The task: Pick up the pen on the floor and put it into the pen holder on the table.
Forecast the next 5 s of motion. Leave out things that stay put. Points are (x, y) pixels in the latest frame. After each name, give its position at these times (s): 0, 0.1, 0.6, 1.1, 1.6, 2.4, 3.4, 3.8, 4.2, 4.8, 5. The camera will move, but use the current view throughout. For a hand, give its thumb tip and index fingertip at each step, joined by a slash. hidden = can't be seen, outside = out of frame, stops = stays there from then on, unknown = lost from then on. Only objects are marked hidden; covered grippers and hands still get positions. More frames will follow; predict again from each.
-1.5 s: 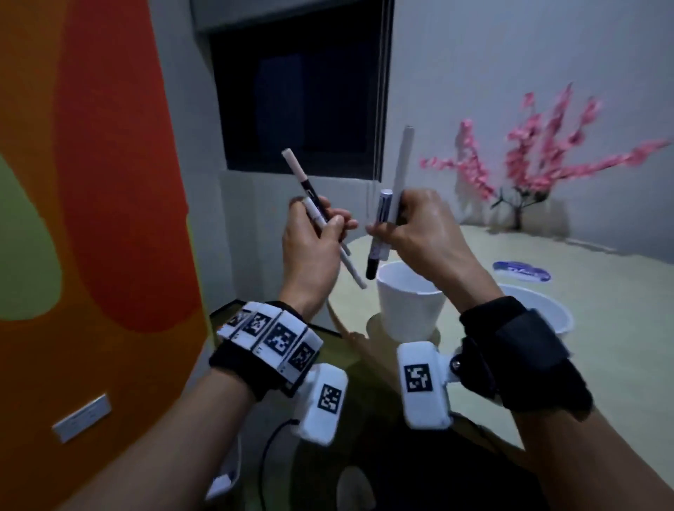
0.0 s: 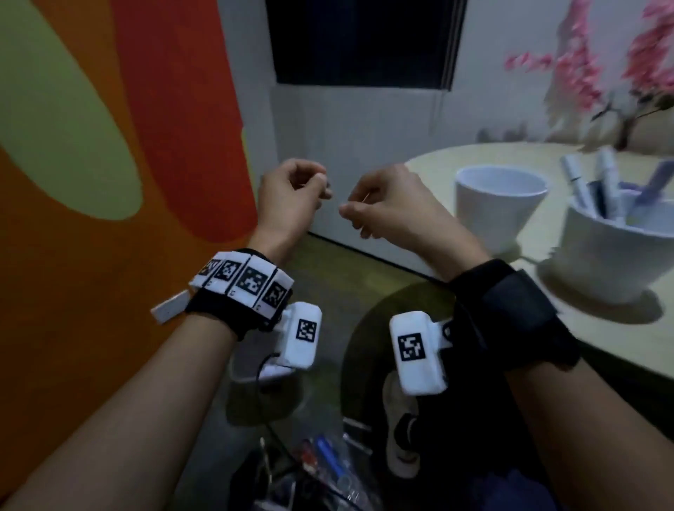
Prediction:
lime-banded pen and blue pen bunch: outside outside outside outside (312, 481) (341, 459) (271, 309) (408, 106) (601, 137) (581, 200) (581, 200)
white markers and orange-banded pen bunch: hidden hidden hidden (317, 484) (326, 443) (347, 442) (325, 307) (520, 84) outside (614, 198) (614, 198)
left hand: (322, 181)/(325, 177) (279, 246)/(284, 243) (281, 468)/(290, 472) outside/(276, 509) (299, 479)/(298, 477) (328, 453)/(332, 456) (281, 312)/(277, 304) (420, 97)/(420, 69) (622, 119)/(624, 91) (573, 125)/(570, 89) (392, 156)/(396, 148)
right hand: (340, 204)/(350, 215) (304, 277)/(313, 285) (315, 479)/(318, 483) (318, 493)/(316, 483) (326, 451)/(330, 449) (343, 452)/(354, 449) (317, 316)/(317, 308) (507, 86)/(511, 57) outside outside (422, 165)/(416, 166)

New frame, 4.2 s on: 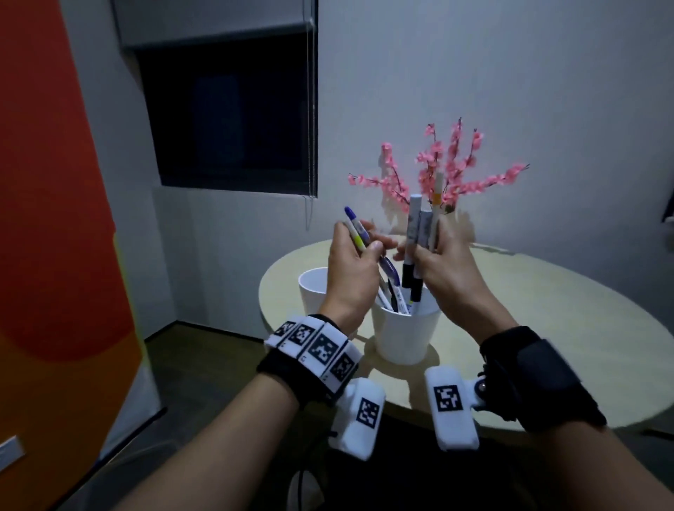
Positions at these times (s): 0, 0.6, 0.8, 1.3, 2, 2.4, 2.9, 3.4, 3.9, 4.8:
lime-banded pen and blue pen bunch: (371, 254) (377, 291) stops
white markers and orange-banded pen bunch: (421, 242) (394, 291) stops
black, blue and red marker bunch: hidden hidden hidden hidden outside outside outside outside outside (276, 201)
orange-tipped and blue-banded white pen bunch: hidden hidden hidden hidden outside outside outside outside outside (345, 212)
left hand: (375, 245)/(371, 230) (350, 249)/(346, 226) (239, 271)/(242, 264) outside outside outside outside outside outside (294, 211)/(288, 194)
right hand: (406, 243)/(407, 224) (403, 232)/(404, 219) (255, 281)/(251, 282) outside outside outside outside outside outside (327, 206)/(338, 207)

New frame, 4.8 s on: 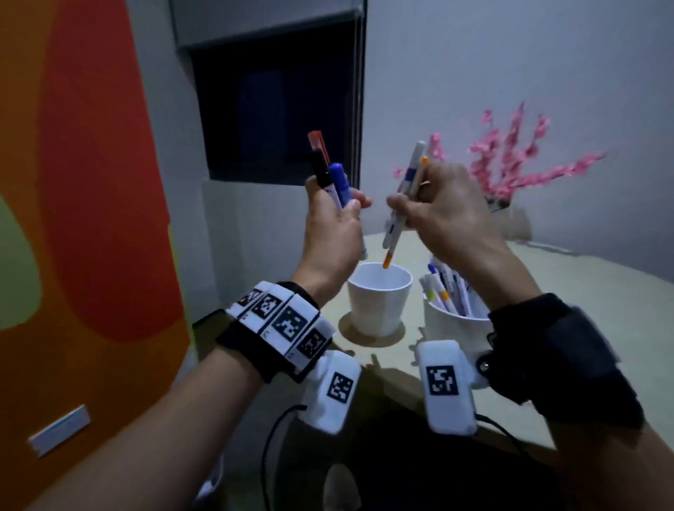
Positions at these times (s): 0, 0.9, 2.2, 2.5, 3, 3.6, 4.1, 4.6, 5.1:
black, blue and red marker bunch: (333, 190) (453, 222) hidden hidden hidden hidden hidden hidden hidden
orange-tipped and blue-banded white pen bunch: (405, 202) (486, 272) hidden hidden hidden hidden hidden hidden hidden
left hand: (350, 200)/(345, 183) (471, 230)/(465, 218) (178, 385)/(189, 384) outside outside outside outside outside outside
right hand: (387, 196)/(399, 197) (478, 269)/(478, 267) (185, 451)/(197, 454) outside outside outside outside outside outside

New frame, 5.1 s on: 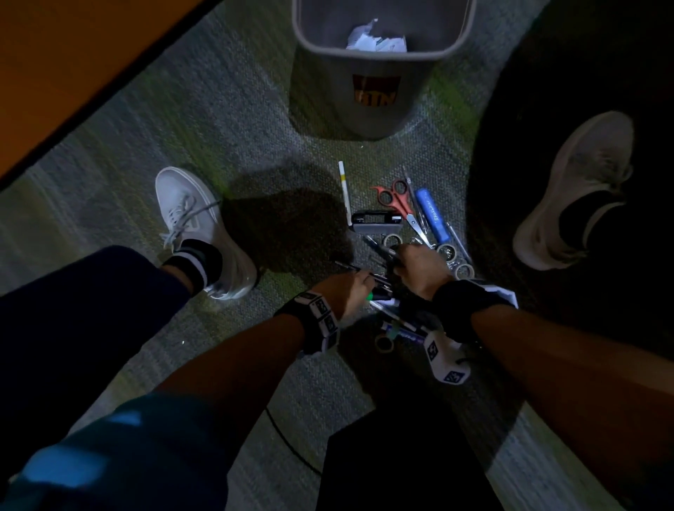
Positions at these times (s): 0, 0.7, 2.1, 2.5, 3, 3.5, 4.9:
clear and dark pen bunch: (384, 253) outside hidden hidden hidden hidden hidden
left hand: (363, 294)/(369, 279) outside unknown
right hand: (397, 267)/(401, 264) outside unknown

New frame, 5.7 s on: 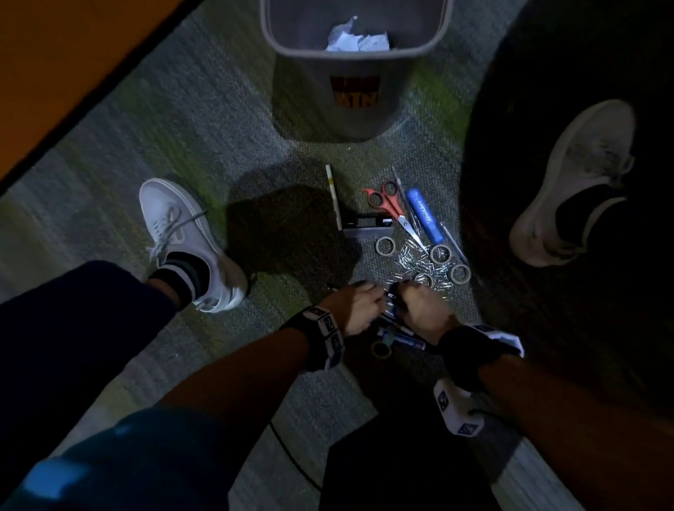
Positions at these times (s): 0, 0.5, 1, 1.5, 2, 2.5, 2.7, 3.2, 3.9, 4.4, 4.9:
black pen and white pen bunch: (369, 306) (374, 306) (328, 283) (342, 157) hidden hidden hidden hidden hidden hidden hidden
black pen bunch: (395, 300) (403, 283) (383, 302) (418, 198) hidden hidden hidden hidden hidden hidden hidden
left hand: (363, 322)/(367, 317) (355, 320)/(359, 305) (322, 287)/(321, 271) (339, 189)/(340, 175) unknown
right hand: (397, 305)/(394, 296) (414, 295)/(413, 279) (396, 311)/(398, 308) (410, 218)/(413, 220) unknown

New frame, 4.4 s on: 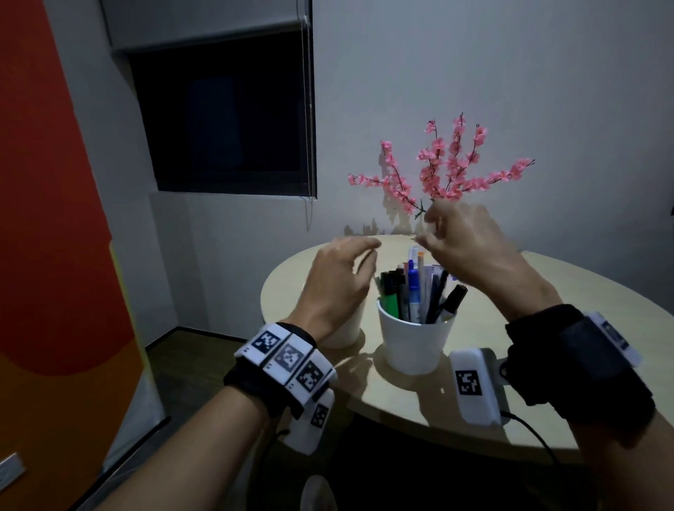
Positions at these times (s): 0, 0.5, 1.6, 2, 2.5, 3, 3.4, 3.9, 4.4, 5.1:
thick blue marker and thin pen bunch: outside outside outside outside outside outside outside outside outside (181, 327)
blue-and-white marker and dark pen bunch: hidden hidden outside outside outside outside outside outside outside (245, 301)
left hand: (376, 252)/(381, 238) (121, 385)/(134, 380) outside outside outside outside outside outside outside (199, 315)/(197, 305)
right hand: (416, 233)/(425, 222) (144, 457)/(158, 462) outside outside outside outside outside outside outside (230, 305)/(248, 318)

